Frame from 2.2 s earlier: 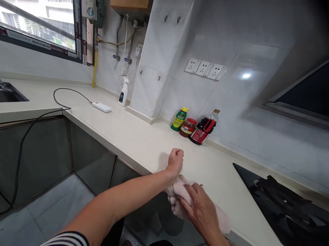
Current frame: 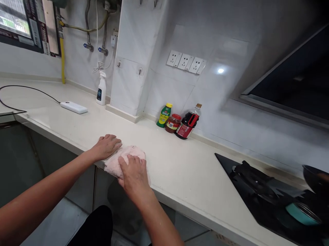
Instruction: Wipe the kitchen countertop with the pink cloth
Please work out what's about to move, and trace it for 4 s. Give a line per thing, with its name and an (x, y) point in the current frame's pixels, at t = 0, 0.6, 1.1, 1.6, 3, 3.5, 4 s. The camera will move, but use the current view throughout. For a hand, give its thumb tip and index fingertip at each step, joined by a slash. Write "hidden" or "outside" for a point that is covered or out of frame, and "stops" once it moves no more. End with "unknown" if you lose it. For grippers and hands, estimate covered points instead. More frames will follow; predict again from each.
pink cloth: (125, 161) (217, 210) (269, 227) (293, 216) (183, 161) (203, 154) (216, 159)
right hand: (119, 178)/(121, 158) (221, 228)/(220, 211) (300, 221)/(280, 212) (282, 199)/(259, 183) (183, 159)/(182, 154) (192, 146)/(196, 145) (207, 149)/(211, 150)

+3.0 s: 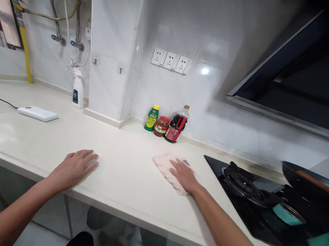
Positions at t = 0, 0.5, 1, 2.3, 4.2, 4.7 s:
pink cloth: (172, 171) (192, 158) (206, 162) outside hidden (206, 237)
right hand: (173, 169)/(172, 162) (182, 151)/(185, 148) (196, 153)/(200, 154) (287, 244)/(291, 242) unknown

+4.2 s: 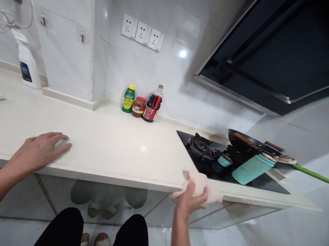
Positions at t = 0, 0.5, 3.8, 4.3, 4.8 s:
pink cloth: hidden (172, 186) (157, 133) (106, 139) (177, 154)
left hand: (68, 145)/(66, 139) (68, 145)/(67, 139) (69, 151)/(70, 146) (68, 149)/(67, 145) (68, 148)/(67, 144)

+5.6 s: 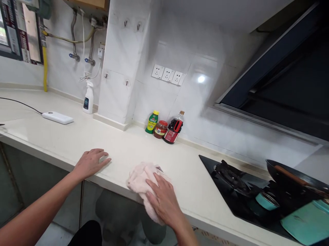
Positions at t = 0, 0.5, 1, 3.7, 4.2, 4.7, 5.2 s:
pink cloth: (147, 186) (217, 209) (192, 169) (117, 188) (42, 153) (92, 173) (199, 225)
left hand: (109, 160)/(107, 157) (110, 160)/(108, 157) (111, 159)/(108, 156) (111, 193)/(116, 179) (31, 165)/(43, 146) (85, 181)/(94, 166) (202, 241)/(204, 218)
right hand: (148, 193)/(147, 182) (216, 227)/(211, 215) (182, 162)/(188, 162) unknown

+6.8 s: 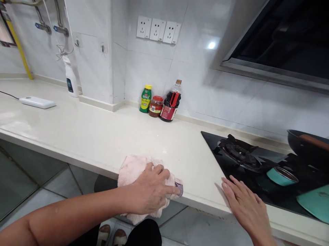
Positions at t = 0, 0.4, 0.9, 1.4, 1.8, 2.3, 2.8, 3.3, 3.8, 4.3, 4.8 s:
pink cloth: (145, 186) (146, 185) (147, 185) (147, 185) (141, 182) (156, 188) (133, 179) (149, 182) (141, 177) (150, 181) (149, 181)
left hand: (168, 197)/(179, 192) (168, 195)/(176, 191) (168, 194)/(176, 192) (169, 195)/(177, 192) (159, 192)/(168, 188) (179, 200)/(189, 196) (150, 190)/(161, 186) (169, 201)/(177, 193) (161, 195)/(170, 191) (170, 199)/(179, 195) (170, 198)/(179, 193)
right hand: (225, 187)/(222, 179) (225, 188)/(222, 179) (225, 188)/(223, 179) (225, 188)/(222, 179) (225, 189)/(223, 180) (224, 189)/(223, 180) (224, 190)/(223, 180) (227, 193)/(224, 181) (226, 192)/(225, 182) (226, 193)/(225, 182) (224, 195)/(223, 185)

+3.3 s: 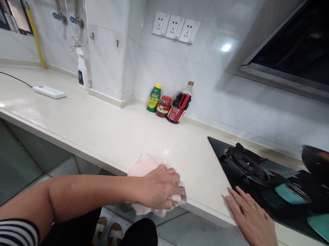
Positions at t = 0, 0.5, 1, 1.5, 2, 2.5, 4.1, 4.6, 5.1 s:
pink cloth: (153, 183) (146, 176) (154, 182) (153, 182) (151, 180) (148, 180) (128, 175) (221, 212) (179, 199)
left hand: (173, 204)/(182, 197) (165, 198)/(174, 195) (174, 203)/(183, 200) (173, 202)/(184, 198) (171, 201)/(182, 198) (168, 200)/(174, 194) (153, 182)/(146, 178) (176, 204)/(184, 185) (119, 142)/(121, 138)
right hand: (232, 204)/(229, 191) (230, 202)/(229, 191) (231, 203)/(230, 191) (230, 206)/(229, 196) (200, 207)/(200, 202) (200, 210)/(200, 204) (142, 211)/(137, 197) unknown

